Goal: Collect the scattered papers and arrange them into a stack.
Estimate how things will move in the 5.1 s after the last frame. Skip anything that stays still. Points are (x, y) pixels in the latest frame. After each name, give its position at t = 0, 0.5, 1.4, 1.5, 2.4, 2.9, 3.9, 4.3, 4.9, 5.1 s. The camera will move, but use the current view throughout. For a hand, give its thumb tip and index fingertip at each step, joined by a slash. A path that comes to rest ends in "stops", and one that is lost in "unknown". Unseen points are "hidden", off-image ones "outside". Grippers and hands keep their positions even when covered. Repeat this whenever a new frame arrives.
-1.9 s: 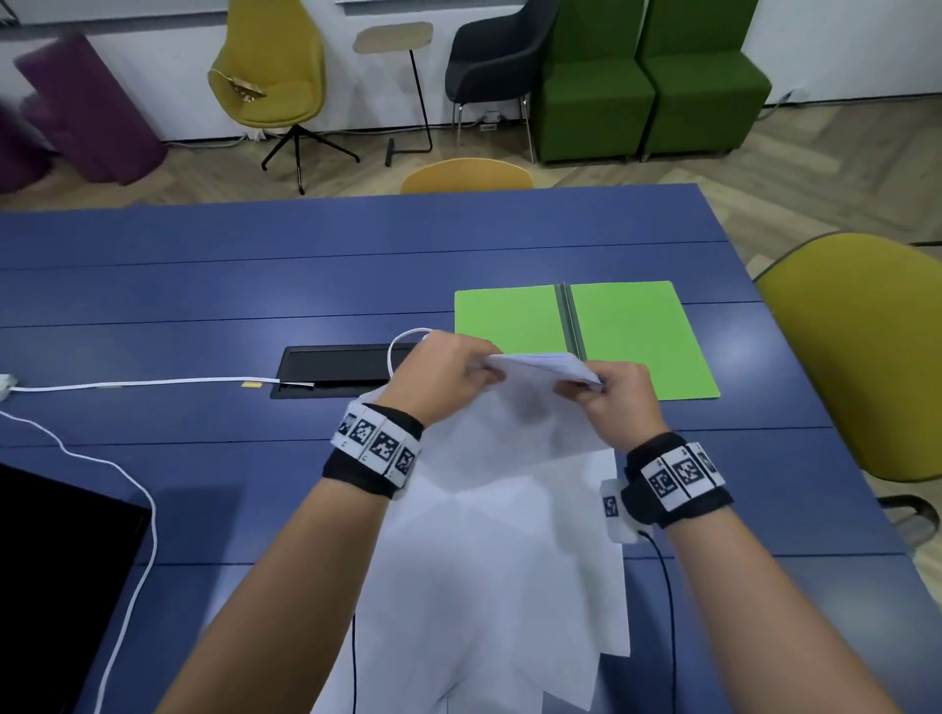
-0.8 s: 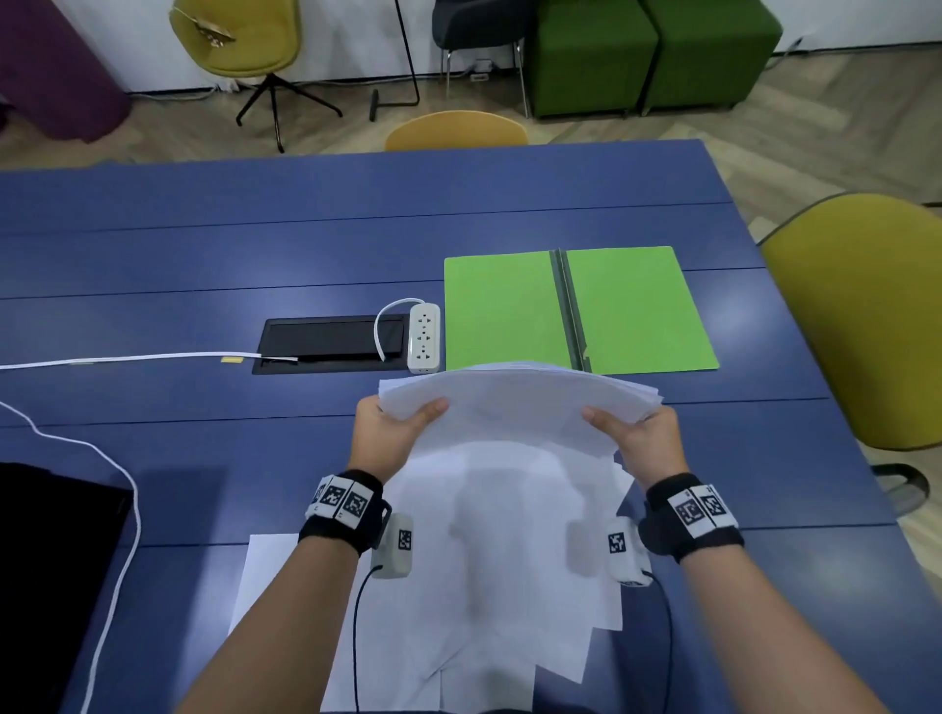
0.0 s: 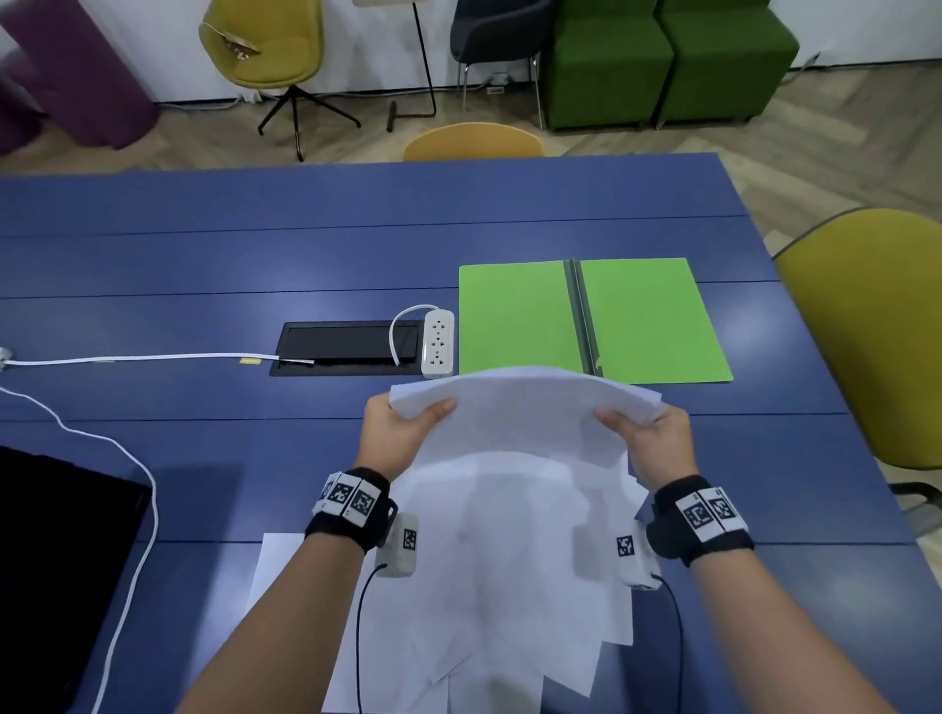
stack of white papers: (524, 412) (525, 412) (524, 404) (529, 420) (526, 421) (528, 435) (528, 578) (538, 591) stops
large bunch of loose white sheets: (391, 589) (391, 589) (391, 589) (391, 589) (391, 589) (391, 589) (391, 589) (365, 612) (371, 599) (378, 580)
left hand: (449, 405)/(442, 398) (448, 409)/(447, 402) (491, 428)/(469, 407) (497, 441)/(478, 425) (492, 429)/(476, 415) (496, 445)/(481, 437) (438, 548)/(436, 532) (393, 548)/(345, 532) (339, 545)/(274, 564) (363, 522)/(340, 501)
right hand: (599, 415)/(605, 409) (588, 398)/(589, 386) (559, 427)/(567, 411) (557, 439)/(565, 415) (552, 428)/(563, 410) (550, 449)/(558, 427) (566, 537)/(568, 531) (574, 556)/(579, 550) stops

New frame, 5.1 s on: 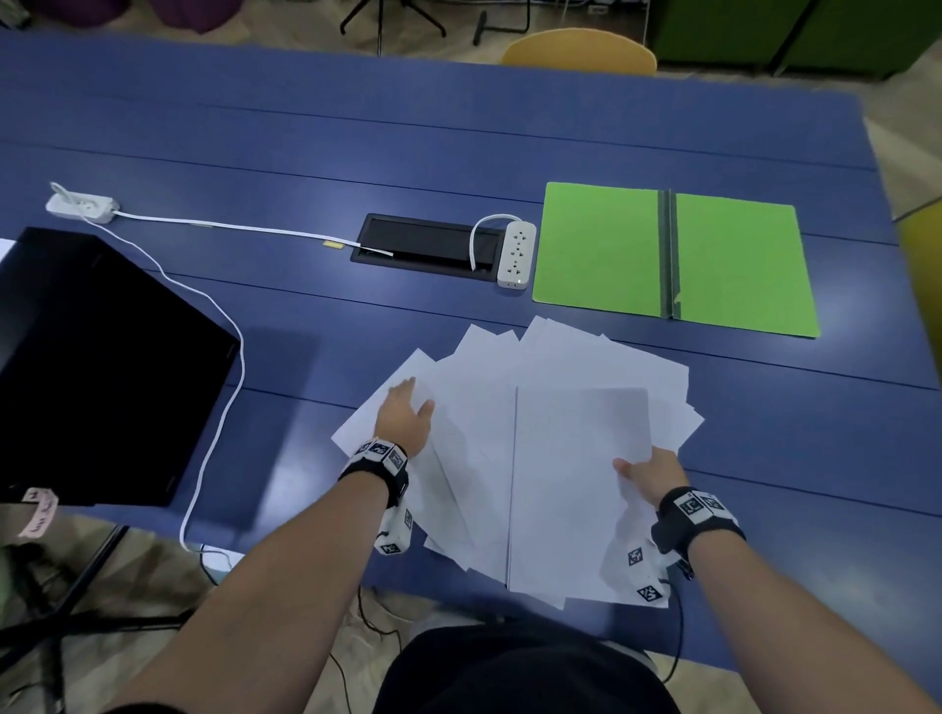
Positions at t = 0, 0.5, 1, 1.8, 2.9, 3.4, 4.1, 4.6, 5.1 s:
stack of white papers: (580, 490) (580, 492) (581, 492) (578, 478) (575, 488) (569, 493) (582, 477) (593, 465) (593, 406)
large bunch of loose white sheets: (449, 442) (458, 436) (479, 426) (503, 388) (551, 305) (667, 234) (604, 440) (600, 440) hidden
left hand: (429, 403)/(407, 382) (431, 426)/(368, 453) (423, 369)/(418, 403) (490, 377)/(455, 372) (490, 284)/(486, 280) (524, 199)/(522, 186) (539, 372)/(524, 366) (547, 370)/(527, 365) (531, 346)/(505, 326)
right hand: (620, 462)/(625, 462) (620, 462)/(626, 461) (620, 460)/(627, 462) (615, 448)/(620, 444) (615, 452)/(619, 450) (610, 450)/(624, 450) (638, 428)/(634, 440) (673, 382)/(627, 395) (652, 398)/(653, 384)

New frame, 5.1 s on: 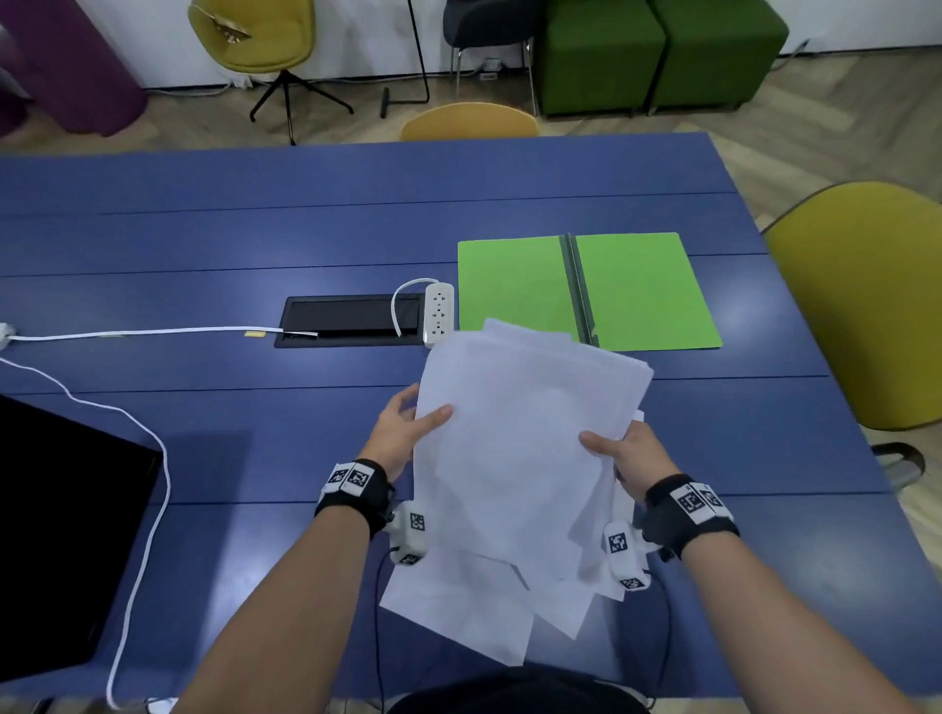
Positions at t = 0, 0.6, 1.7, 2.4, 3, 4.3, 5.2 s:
stack of white papers: (527, 456) (531, 364) (520, 391) (494, 312) (522, 377) (528, 415) (519, 403)
left hand: (455, 411)/(432, 391) (478, 384)/(449, 376) (475, 391)/(465, 385) (445, 345)/(437, 348) (446, 410)/(438, 402) (449, 417)/(443, 405) (444, 398)/(439, 392)
right hand: (579, 438)/(579, 424) (591, 380)/(596, 353) (556, 395)/(563, 380) (543, 380)/(552, 364) (590, 401)/(599, 377) (594, 421)/(602, 408) (588, 407)/(594, 395)

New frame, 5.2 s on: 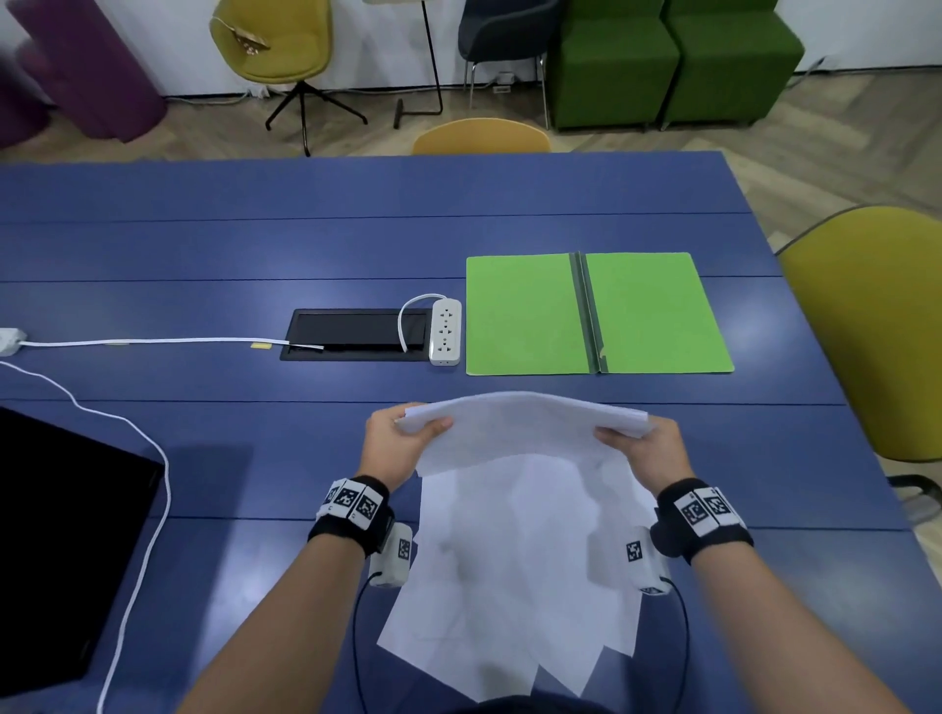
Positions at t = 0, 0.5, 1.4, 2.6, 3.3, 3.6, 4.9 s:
stack of white papers: (524, 428) (521, 432) (532, 364) (539, 405) (521, 393) (525, 406) (533, 417)
left hand: (448, 421)/(443, 415) (438, 425)/(434, 418) (487, 390)/(477, 365) (495, 407)/(483, 394) (496, 368)/(476, 383) (459, 393)/(445, 388) (472, 410)/(464, 410)
right hand: (596, 435)/(601, 422) (592, 432)/(597, 425) (582, 405)/(588, 380) (576, 420)/(584, 406) (571, 384)/(573, 374) (590, 398)/(593, 396) (597, 427)/(604, 422)

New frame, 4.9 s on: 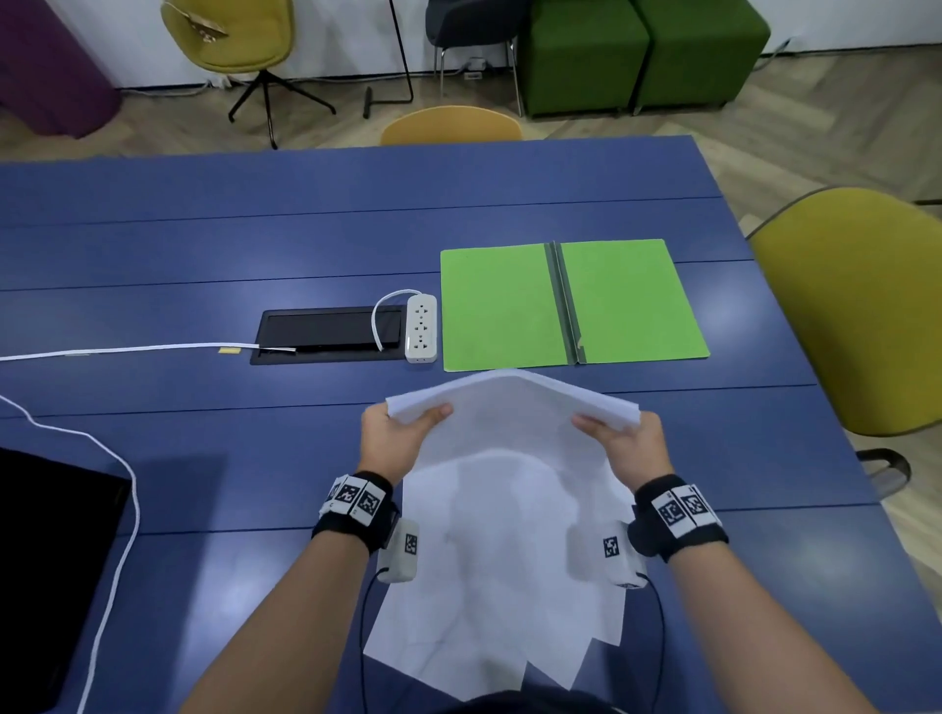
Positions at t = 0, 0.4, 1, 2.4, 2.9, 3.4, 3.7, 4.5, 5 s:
stack of white papers: (511, 414) (510, 417) (511, 415) (531, 422) (525, 418) (557, 545) (578, 565) stops
left hand: (448, 409)/(440, 410) (445, 418)/(437, 416) (443, 387)/(442, 386) (486, 427)/(476, 415) (494, 400)/(481, 394) (478, 498)/(475, 489) (444, 514)/(396, 486) (463, 463)/(454, 461) (466, 459)/(461, 462)
right hand: (575, 421)/(582, 416) (574, 424)/(580, 417) (585, 411)/(591, 405) (555, 436)/(567, 410) (565, 405)/(566, 398) (599, 512)/(602, 502) (625, 540)/(626, 537) stops

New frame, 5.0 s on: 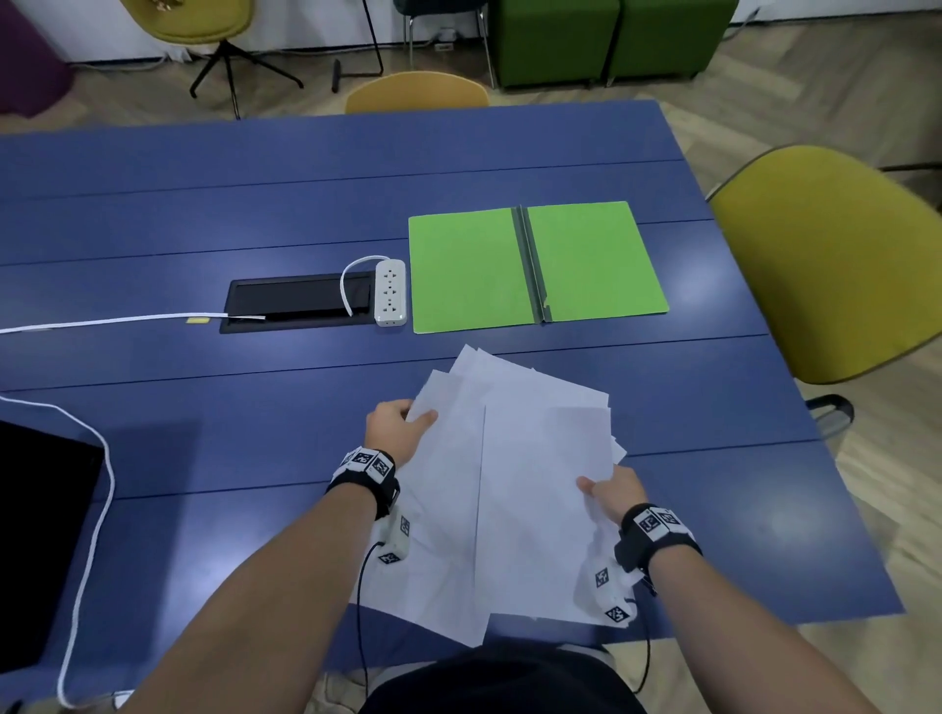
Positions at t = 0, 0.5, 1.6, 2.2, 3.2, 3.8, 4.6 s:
stack of white papers: (545, 511) (543, 509) (531, 565) (539, 507) (504, 329) (496, 346) (487, 357)
small bunch of loose white sheets: (442, 486) (438, 443) (496, 341) (522, 489) hidden hidden hidden
left hand: (434, 412)/(430, 415) (404, 374)/(399, 367) (399, 290)/(393, 280) (479, 438)/(464, 424) (445, 341)/(433, 345) (451, 358)/(440, 349) (440, 352)/(429, 344)
right hand: (584, 482)/(586, 478) (584, 481)/(586, 477) (580, 475)/(587, 481) (589, 464)/(587, 473) (547, 344)/(560, 358) (529, 360)/(541, 336) (525, 350)/(538, 354)

